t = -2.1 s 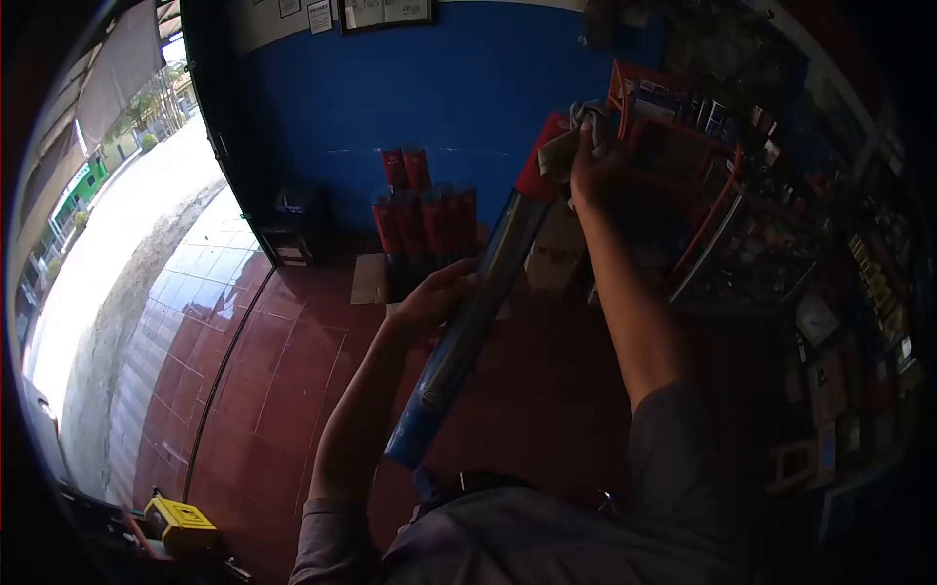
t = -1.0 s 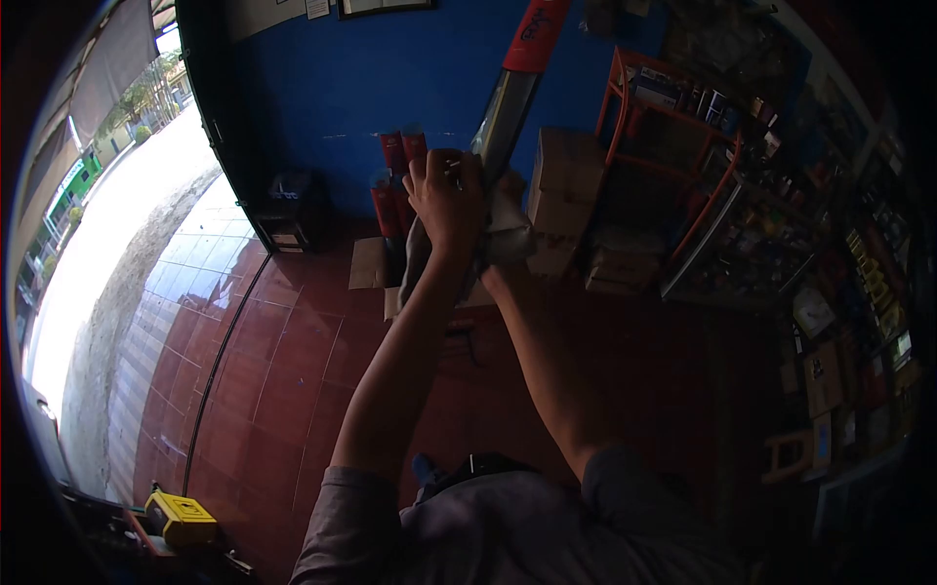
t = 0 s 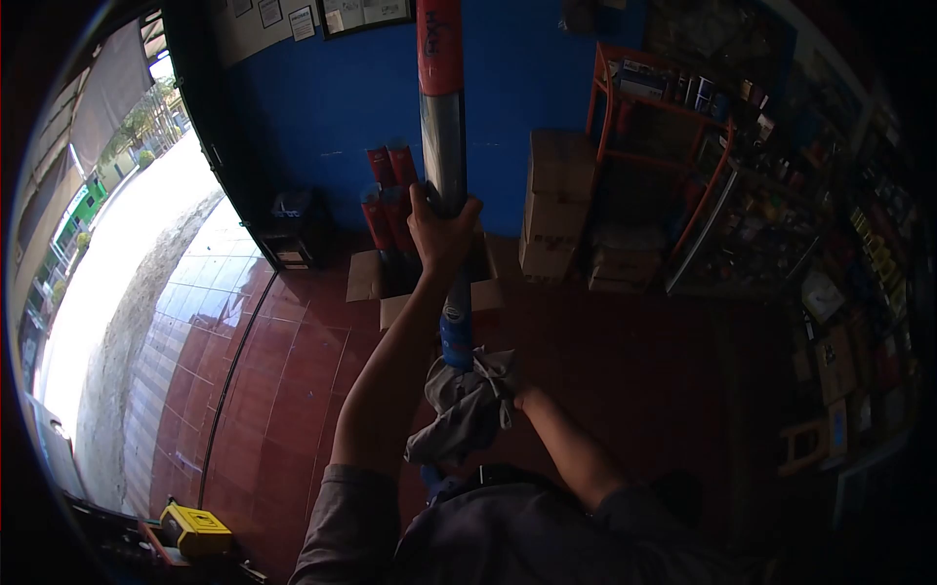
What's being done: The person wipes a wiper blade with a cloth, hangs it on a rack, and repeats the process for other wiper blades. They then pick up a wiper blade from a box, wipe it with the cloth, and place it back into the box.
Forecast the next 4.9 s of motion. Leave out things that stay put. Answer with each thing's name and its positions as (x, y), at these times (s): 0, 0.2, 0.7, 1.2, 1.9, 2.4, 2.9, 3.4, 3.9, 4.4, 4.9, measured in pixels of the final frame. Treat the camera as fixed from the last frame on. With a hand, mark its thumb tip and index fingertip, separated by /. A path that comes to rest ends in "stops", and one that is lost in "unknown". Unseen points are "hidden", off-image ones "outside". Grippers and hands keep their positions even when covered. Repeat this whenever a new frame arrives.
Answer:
packaged wiper blade, red and blue: (447, 197) (494, 210) (608, 235) (635, 212) (646, 171) (645, 177) (638, 193) (663, 162) (696, 126) (665, 128) (651, 145)
gray cloth: (463, 402) (532, 379) (646, 285) (647, 261) (669, 195) (673, 198) (656, 222) (676, 194) (693, 160) (674, 162) (668, 167)
left hand: (479, 197)/(441, 192) (533, 212)/(490, 209) (625, 242)/(607, 240) (636, 218)/(622, 211) (659, 158)/(650, 171) (656, 169)/(651, 178) (647, 193)/(642, 199) (670, 166)/(661, 163) (692, 122)/(684, 114) (669, 133)/(663, 129) (658, 140)/(652, 135)
right hand: (488, 353)/(480, 351) (544, 342)/(536, 336) (635, 266)/(639, 247) (649, 207)/(653, 214) (661, 167)/(662, 171) (660, 177)/(663, 181) (650, 199)/(653, 202) (674, 167)/(675, 166) (695, 126)/(699, 116) (670, 136)/(674, 132) (660, 141)/(662, 139)

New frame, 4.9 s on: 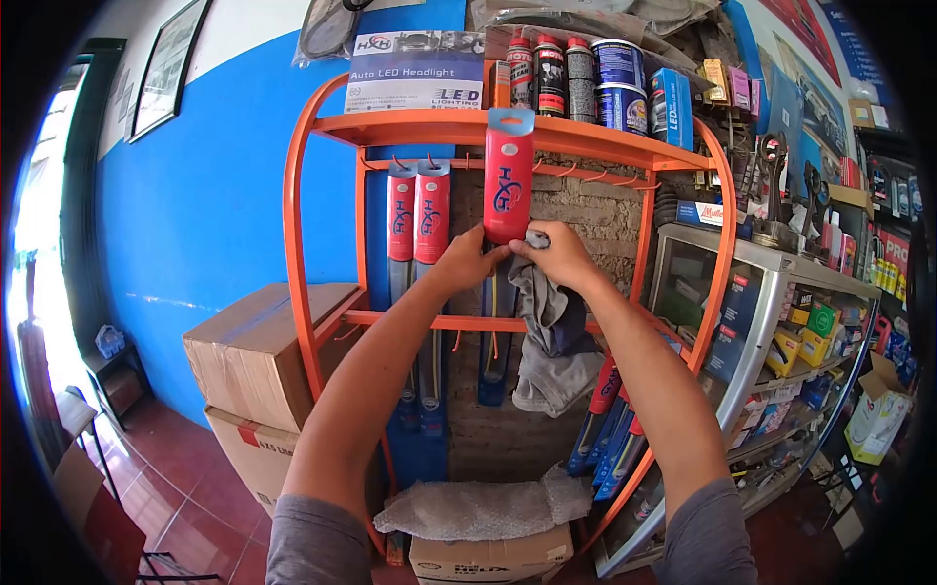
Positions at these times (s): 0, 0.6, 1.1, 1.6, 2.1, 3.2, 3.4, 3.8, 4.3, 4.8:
packaged wiper blade, red and blue: (501, 278) (489, 306) (486, 300) (489, 330) (489, 330) (489, 330) hidden hidden hidden hidden
gray cloth: (550, 333) (544, 346) (535, 352) (549, 260) (461, 527) (225, 405) (86, 402) hidden hidden hidden
left hand: (509, 250)/(494, 244) (494, 263)/(476, 261) (497, 261)/(471, 256) (571, 301)/(549, 267) (441, 495)/(467, 484) (131, 361)/(145, 426) unknown
right hand: (510, 249)/(523, 245) (498, 249)/(509, 251) (502, 260)/(521, 263) (572, 99)/(573, 115) (450, 531)/(466, 500) (205, 408)/(236, 393) (68, 392)/(124, 350) unknown

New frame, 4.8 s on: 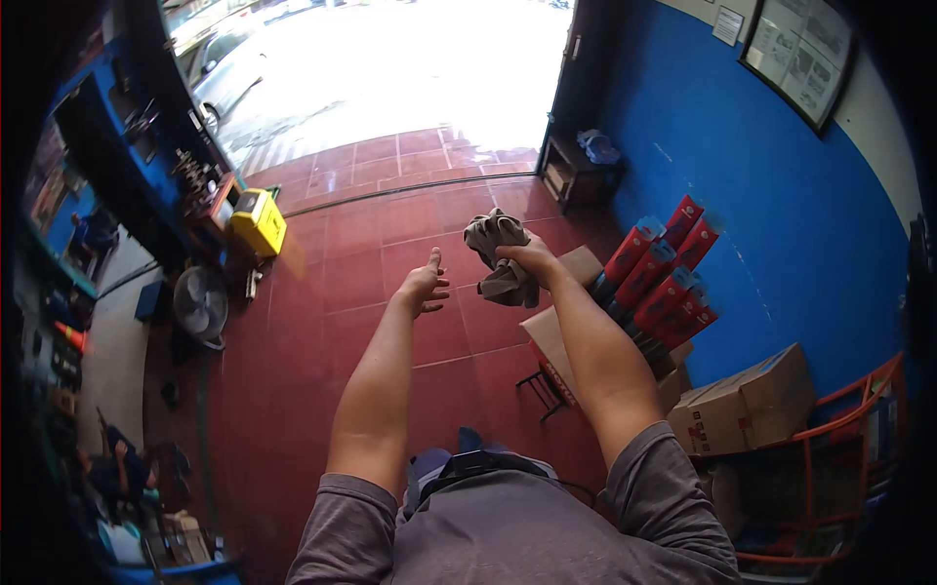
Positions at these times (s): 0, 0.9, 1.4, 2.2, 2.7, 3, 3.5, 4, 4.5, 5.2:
gray cloth: (501, 257) (643, 263) (660, 294) (666, 275) (618, 293) (497, 301) (643, 446) (661, 468) (502, 398) (645, 427)
packaged wiper blade, red and blue: hidden (662, 233) (664, 239) (750, 25) (605, 193) (573, 293) (544, 427) (576, 447) (617, 426) (572, 410)
left hand: (438, 250)/(443, 273) (661, 217)/(653, 208) (683, 226)/(682, 217) (773, 50)/(765, 50) (631, 178)/(639, 202) (599, 270)/(622, 283) (549, 421)/(598, 413) (587, 450)/(633, 438) (625, 391)/(646, 399) (574, 413)/(616, 400)
right hand: (499, 254)/(502, 238) (648, 261)/(653, 261) (664, 296)/(671, 293) (669, 280)/(674, 278) (600, 294)/(641, 302) (462, 307)/(495, 304) (610, 459)/(649, 467) (650, 479)/(667, 493) (475, 401)/(500, 400) (647, 445)/(683, 445)

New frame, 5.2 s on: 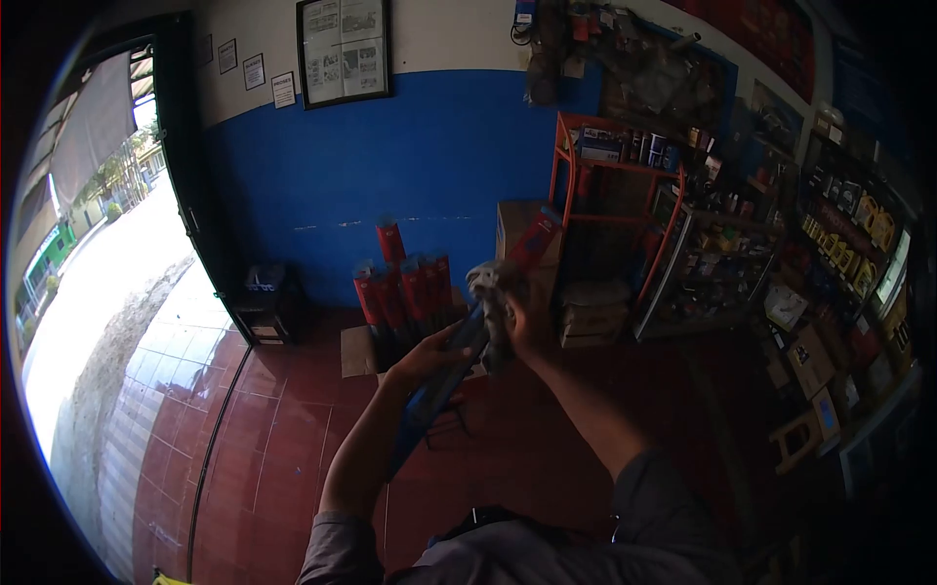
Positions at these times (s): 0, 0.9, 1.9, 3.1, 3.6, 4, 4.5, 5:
gray cloth: (490, 307) (472, 281) (528, 333) (630, 240) (640, 228) (647, 223) (632, 251) (639, 237)
packaged wiper blade, red and blue: (463, 344) (461, 260) (496, 306) (608, 236) (624, 205) (626, 199) (614, 224) (632, 219)
left hand: (465, 345)/(467, 324) (461, 249)/(440, 255) (505, 308)/(480, 295) (613, 226)/(604, 222) (631, 198)/(628, 203) (639, 199)/(635, 202) (624, 233)/(618, 235) (637, 221)/(629, 218)
right hand: (503, 309)/(511, 285) (488, 236)/(462, 228) (523, 288)/(498, 283) (632, 226)/(629, 229) (636, 216)/(638, 209) (638, 209)/(638, 206) (625, 239)/(625, 236) (636, 225)/(637, 218)

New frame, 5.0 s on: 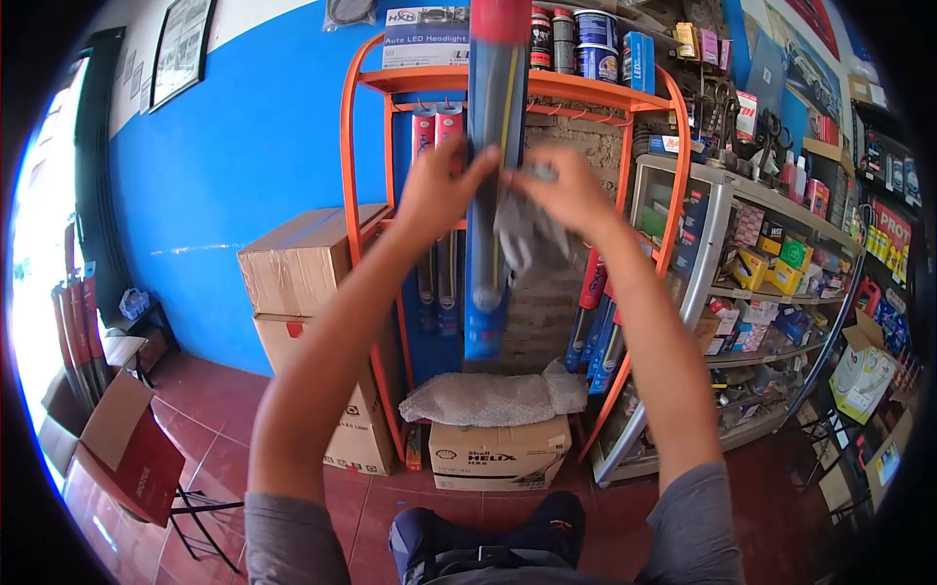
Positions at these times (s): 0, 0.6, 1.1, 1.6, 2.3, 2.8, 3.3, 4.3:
gray cloth: (531, 234) (527, 128) (519, 207) (518, 214) (520, 216) (524, 215) (499, 175) (381, 405)
packaged wiper blade, red and blue: (492, 168) (492, 42) (492, 145) (485, 198) (493, 205) (494, 215) (486, 235) (486, 235)
left hand: (495, 157)/(473, 162) (493, 60)/(471, 55) (503, 133)/(485, 124) (490, 203)/(472, 199) (496, 198)/(479, 195) (495, 201)/(474, 193) (500, 191)/(456, 130) (368, 385)/(373, 386)
right hand: (503, 182)/(521, 169) (502, 76)/(515, 63) (498, 176)/(508, 166) (495, 174)/(506, 170) (502, 171)/(508, 171) (507, 169)/(514, 175) (507, 72)/(500, 86) (376, 404)/(365, 370)

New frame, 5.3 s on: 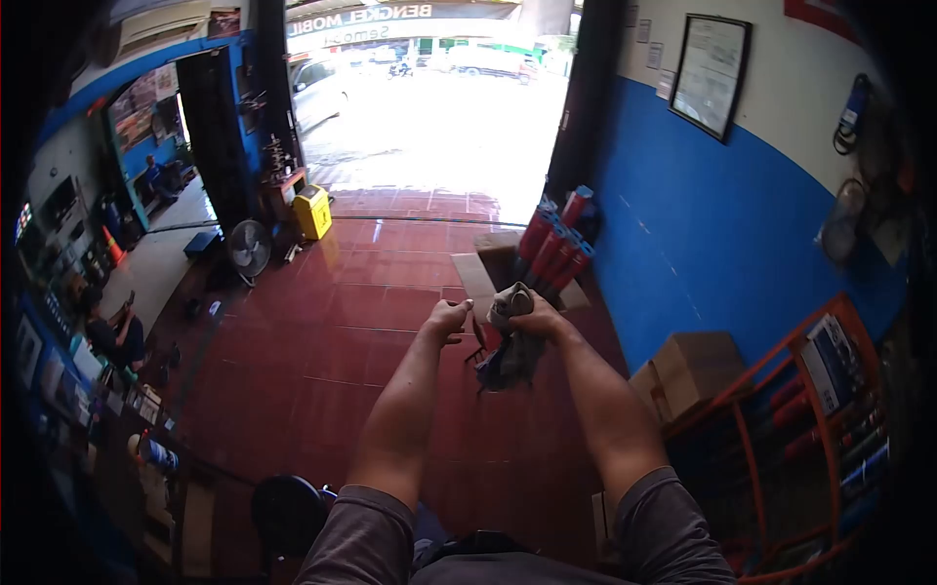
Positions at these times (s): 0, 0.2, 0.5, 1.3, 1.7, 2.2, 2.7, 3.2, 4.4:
gray cloth: (509, 339) (442, 302) (400, 275) (442, 214) (476, 220) (495, 266) (495, 274) stops
packaged wiper blade, red and blue: (553, 246) (553, 246) (553, 246) (553, 246) (553, 246) (553, 246) (558, 233) (557, 237) (569, 259)
left hand: (474, 301)/(463, 309) (419, 282)/(413, 291) (379, 257)/(372, 265) (439, 201)/(438, 212) (481, 210)/(478, 220) (542, 205)/(544, 204) (578, 189)/(583, 184) (576, 193)/(580, 195) (571, 222)/(574, 219)
right hand: (507, 323)/(514, 293) (438, 291)/(445, 267) (396, 262)/(408, 245) (446, 201)/(456, 200) (485, 210)/(496, 218) (510, 259)/(519, 279) (510, 272)/(513, 287) stops

